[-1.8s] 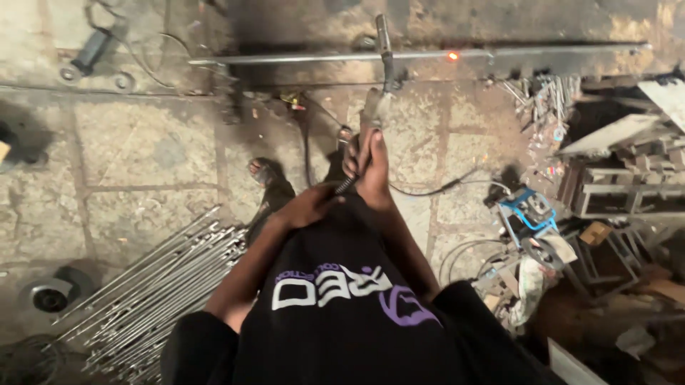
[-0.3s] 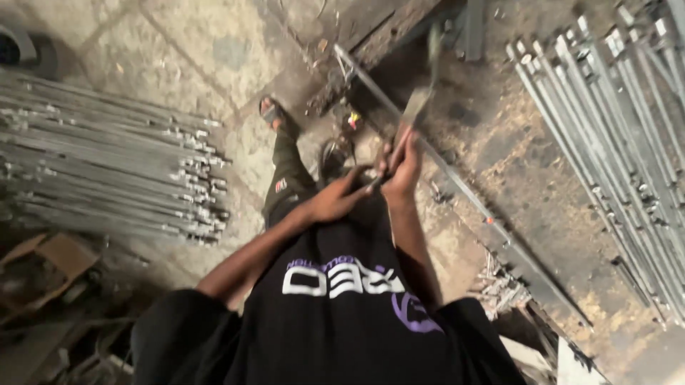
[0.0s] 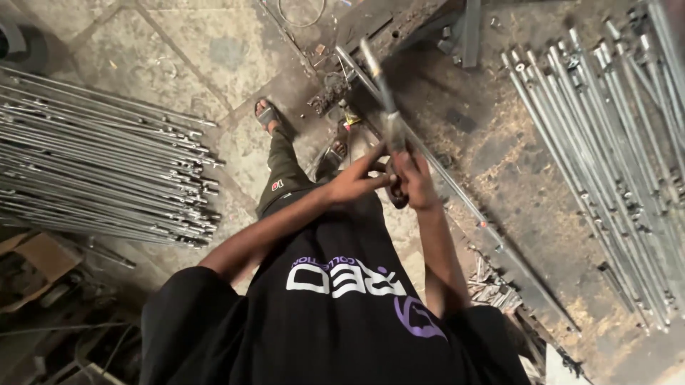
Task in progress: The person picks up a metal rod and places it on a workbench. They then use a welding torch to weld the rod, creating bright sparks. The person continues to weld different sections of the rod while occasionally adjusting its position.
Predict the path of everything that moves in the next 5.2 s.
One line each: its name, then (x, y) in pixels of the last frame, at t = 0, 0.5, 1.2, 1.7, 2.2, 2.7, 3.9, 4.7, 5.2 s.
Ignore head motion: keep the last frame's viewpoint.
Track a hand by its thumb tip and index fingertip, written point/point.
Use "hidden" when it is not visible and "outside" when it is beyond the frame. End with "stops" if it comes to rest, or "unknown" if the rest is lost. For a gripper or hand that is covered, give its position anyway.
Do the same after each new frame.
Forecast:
left hand: (393, 183)/(393, 140) (396, 169)/(381, 125) (396, 163)/(381, 121) (397, 162)/(382, 121) (398, 164)/(385, 120) (398, 164)/(384, 121) stops
right hand: (407, 151)/(396, 155) (405, 142)/(394, 150) (404, 136)/(393, 142) (407, 136)/(394, 144) (407, 137)/(395, 141) (407, 137)/(398, 149) (409, 138)/(397, 141) (411, 140)/(398, 143) (412, 141)/(400, 148)

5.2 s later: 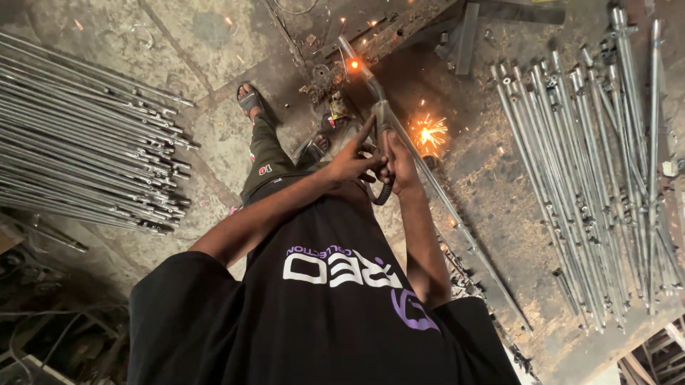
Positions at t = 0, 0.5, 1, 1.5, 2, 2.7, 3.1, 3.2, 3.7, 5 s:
left hand: (384, 160)/(371, 115) (382, 161)/(369, 116) (381, 161)/(369, 114) (379, 159)/(365, 117) (378, 159)/(365, 115) (376, 160)/(365, 115) (377, 162)/(367, 115) (377, 161)/(365, 116) (378, 160)/(365, 115) (369, 159)/(357, 113)
right hand: (394, 134)/(381, 140) (392, 133)/(380, 132) (391, 135)/(378, 136) (388, 132)/(375, 136) (387, 133)/(375, 136) (386, 131)/(371, 133) (386, 134)/(373, 135) (386, 133)/(371, 133) (387, 131)/(372, 132) (378, 134)/(366, 132)

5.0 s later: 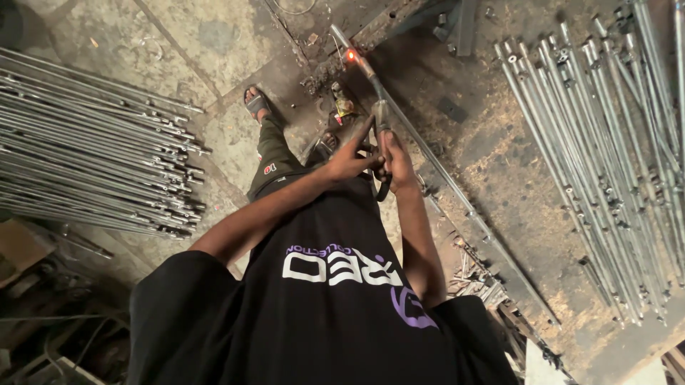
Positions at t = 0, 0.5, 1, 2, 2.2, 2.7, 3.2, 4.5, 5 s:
welding torch: (382, 115) (451, 175) (463, 211) (445, 197) (442, 193) (449, 192) (443, 188) (397, 135) (397, 133)
long metal rod: (444, 175) (457, 184) (458, 185) (449, 175) (447, 172) (495, 193) stops
left hand: (381, 160)/(371, 115) (392, 127)/(400, 115) (391, 121)/(395, 116) (401, 125)/(403, 121) (402, 124)/(404, 120) (411, 165)/(413, 154) (365, 200)/(357, 201) (351, 167)/(375, 143) (349, 163)/(374, 141)
right hand: (391, 134)/(380, 134) (451, 201)/(429, 200) (455, 236)/(437, 222) (441, 221)/(427, 205) (437, 218)/(421, 206) (440, 212)/(418, 210) (440, 201)/(424, 188) (388, 152)/(374, 135) (385, 148)/(372, 131)

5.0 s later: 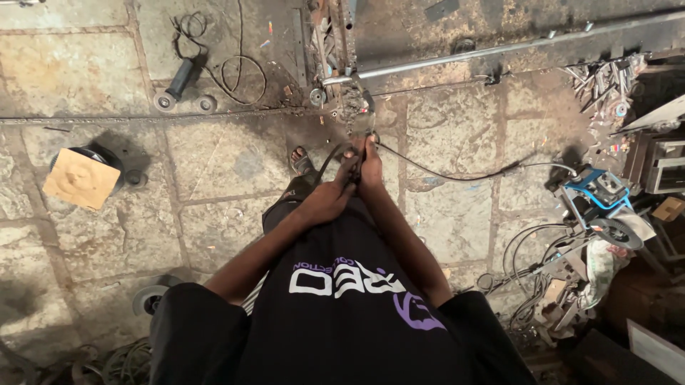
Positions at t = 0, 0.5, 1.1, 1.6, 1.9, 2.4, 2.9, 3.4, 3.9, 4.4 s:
right hand: (374, 137)/(353, 140) (373, 137)/(354, 140) (373, 137)/(358, 149) (374, 138)/(353, 140) (374, 138)/(357, 142) (373, 137)/(351, 140) (372, 136)/(362, 153) (373, 137)/(361, 151) (371, 135)/(354, 142) (371, 136)/(352, 141)

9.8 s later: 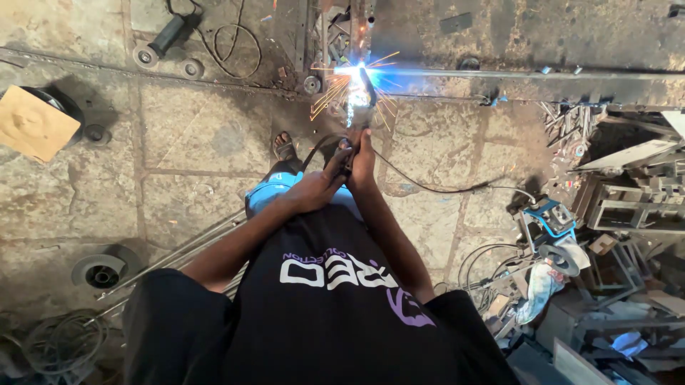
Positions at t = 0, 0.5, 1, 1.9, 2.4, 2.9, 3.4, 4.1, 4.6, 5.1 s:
welding torch: (362, 118) (362, 118) (362, 116) (364, 118) (363, 118) (362, 116) (364, 118) (292, 118) (269, 133) (284, 130)
long metal rod: (498, 74) (498, 74) (498, 74) (498, 74) (498, 74) (498, 74) (498, 74) (498, 74) (521, 77) (516, 72)
left hand: (344, 179)/(344, 145) (343, 180)/(344, 146) (343, 179)/(342, 144) (343, 177)/(346, 146) (344, 177)/(344, 144) (344, 177)/(346, 143) (344, 178)/(343, 143) (297, 166)/(285, 149) (296, 169)/(294, 169) (309, 174)/(313, 177)
right hand: (370, 131)/(351, 133) (371, 130)/(352, 140) (369, 129)/(347, 130) (373, 130)/(349, 129) (372, 129)/(354, 135) (372, 128)/(354, 137) (375, 131)/(350, 132) (414, 102)/(425, 88) (432, 81)/(436, 69) (426, 79)/(423, 70)

